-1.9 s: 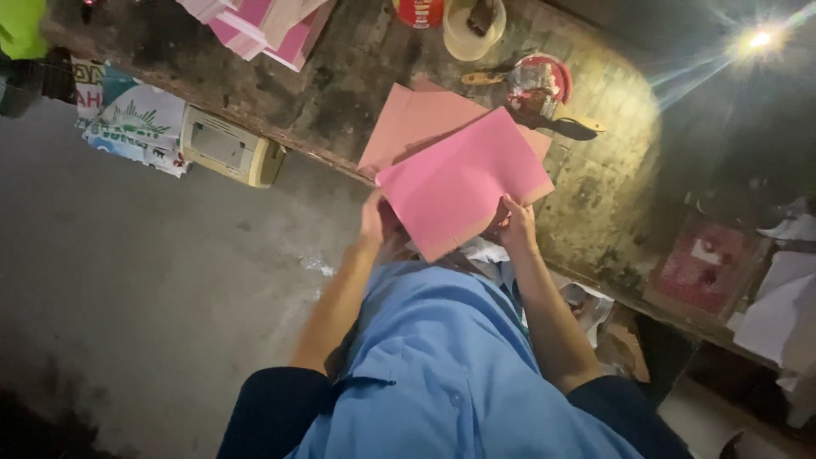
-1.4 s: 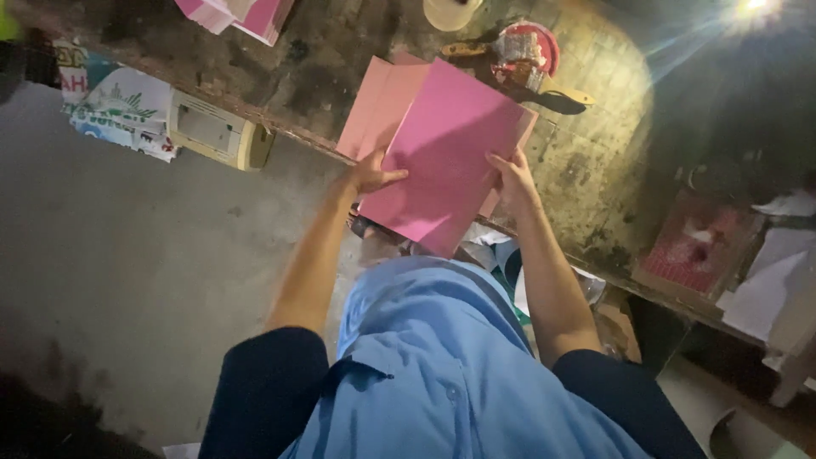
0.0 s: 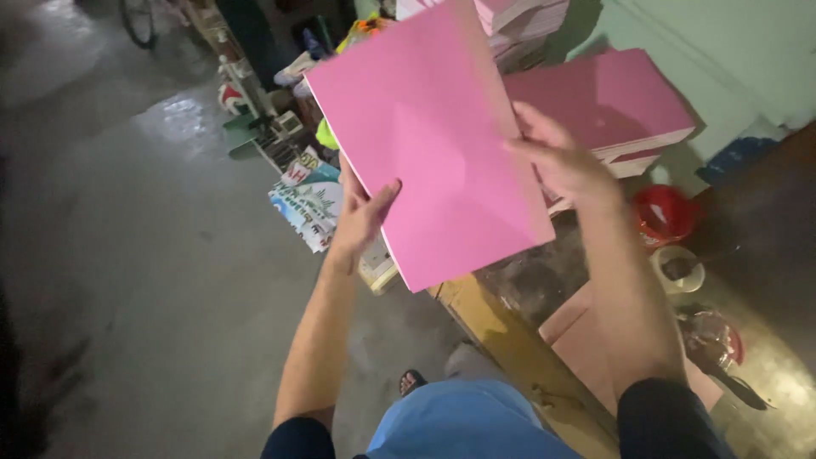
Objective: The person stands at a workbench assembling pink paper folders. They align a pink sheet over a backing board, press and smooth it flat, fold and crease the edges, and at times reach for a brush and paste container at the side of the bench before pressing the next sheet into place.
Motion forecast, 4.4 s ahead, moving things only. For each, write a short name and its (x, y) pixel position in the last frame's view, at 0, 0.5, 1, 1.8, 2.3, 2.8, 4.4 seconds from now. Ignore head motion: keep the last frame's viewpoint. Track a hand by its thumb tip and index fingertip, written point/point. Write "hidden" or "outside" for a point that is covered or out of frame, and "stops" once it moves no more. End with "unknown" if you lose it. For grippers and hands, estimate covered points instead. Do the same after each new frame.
bundle of pink sheets: (431, 143) outside outside outside outside outside outside
left hand: (388, 187)/(337, 152) outside outside outside outside outside outside
right hand: (503, 146)/(498, 101) outside outside outside outside outside outside

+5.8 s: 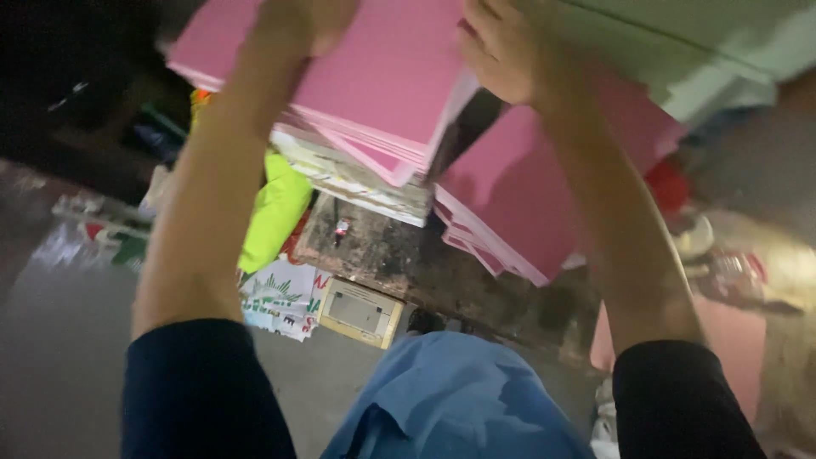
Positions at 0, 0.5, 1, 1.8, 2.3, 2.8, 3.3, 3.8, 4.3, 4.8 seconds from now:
bundle of pink sheets: (535, 179) (535, 179) (583, 158) (590, 150) (588, 245) (686, 321) (705, 332) (697, 339) (681, 332) (682, 330)
right hand: (463, 31)/(463, 8) (669, 171)/(652, 128) (661, 196)/(650, 175) (759, 157)/(709, 175) (693, 233)/(678, 215) (755, 332)/(767, 299) (779, 360)/(786, 341) (784, 354)/(790, 340) (746, 344)/(755, 337) (768, 344)/(772, 334)

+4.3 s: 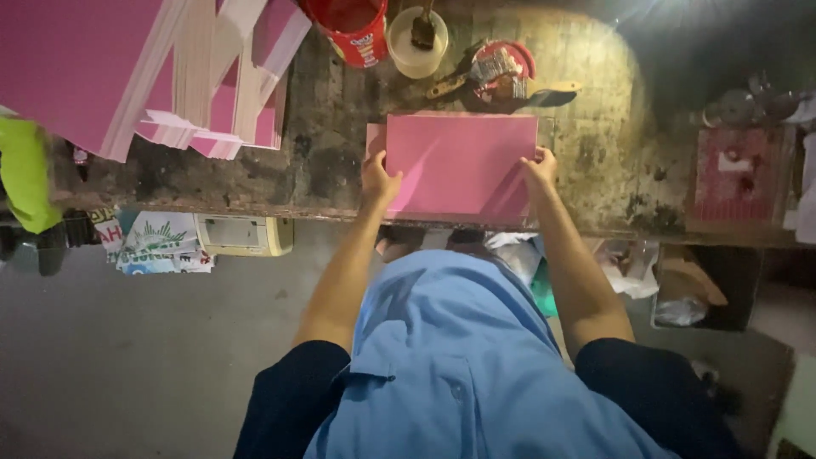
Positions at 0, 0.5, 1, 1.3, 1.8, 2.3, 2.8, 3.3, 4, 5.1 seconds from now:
left hand: (399, 173)/(383, 152) (395, 168)/(383, 151) (402, 171)/(384, 160) (400, 168)/(382, 159) (403, 166)/(386, 158) (422, 169)/(396, 139) (417, 163)/(387, 142) (424, 174)/(421, 139) (456, 93)/(454, 87) (462, 100)/(459, 106)
right hand: (517, 159)/(529, 148) (528, 153)/(536, 141) (534, 163)/(538, 154) (534, 168)/(535, 159) (533, 168)/(536, 160) (497, 163)/(513, 144) (511, 163)/(533, 152) (500, 148)/(499, 132) (557, 105)/(547, 87) (535, 79)/(535, 73)

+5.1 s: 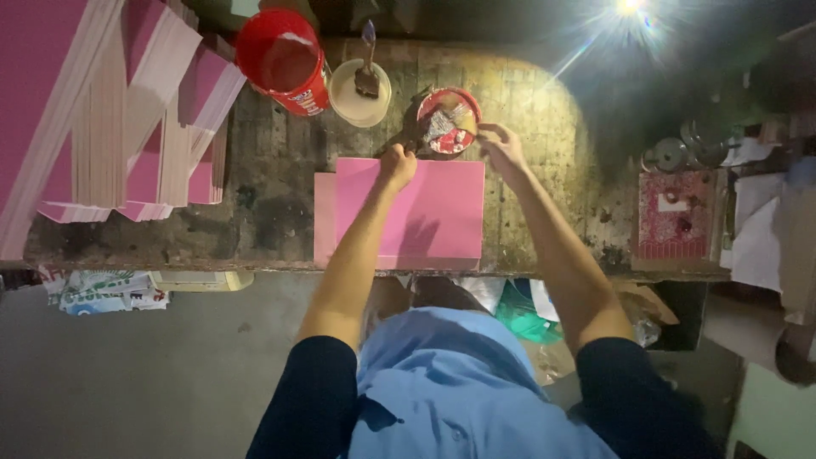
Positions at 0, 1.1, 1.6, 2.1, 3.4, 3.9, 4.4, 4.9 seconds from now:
wooden-handled paste brush: (478, 128) (478, 108) (476, 107) (472, 108) (474, 108) (458, 121) (472, 103) (455, 126)
right hand: (479, 136)/(479, 128) (500, 106)/(488, 104) (497, 109)/(488, 105) (494, 101)/(484, 109) (483, 110)/(493, 112) (463, 124)/(467, 125) (494, 103)/(492, 105) (463, 125)/(468, 129)

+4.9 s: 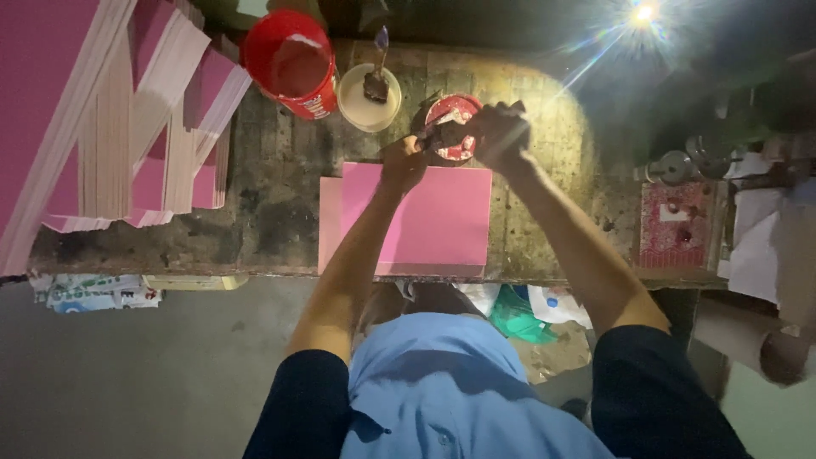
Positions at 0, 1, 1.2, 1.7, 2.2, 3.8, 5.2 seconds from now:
wooden-handled paste brush: (467, 131) (483, 125) (487, 123) (480, 125) (503, 138) (410, 297) (377, 285)
left hand: (422, 145)/(422, 153) (419, 152)/(416, 151) (421, 143)/(418, 149) (419, 151)/(416, 157) (419, 149)/(401, 131) (343, 236)/(363, 218) (351, 244)/(371, 209)
right hand: (475, 131)/(480, 135) (490, 118)/(493, 115) (498, 123)/(498, 119) (480, 129)/(487, 121) (514, 148)/(515, 143) (453, 302)/(431, 293) (389, 284)/(394, 280)

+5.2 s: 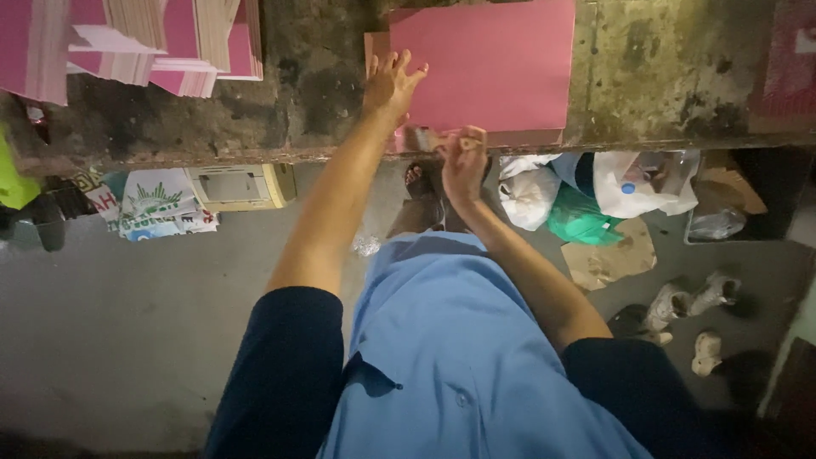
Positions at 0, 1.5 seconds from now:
wooden-handled paste brush: (442, 140) (479, 137)
right hand: (457, 136)/(462, 132) (485, 136)/(493, 132)

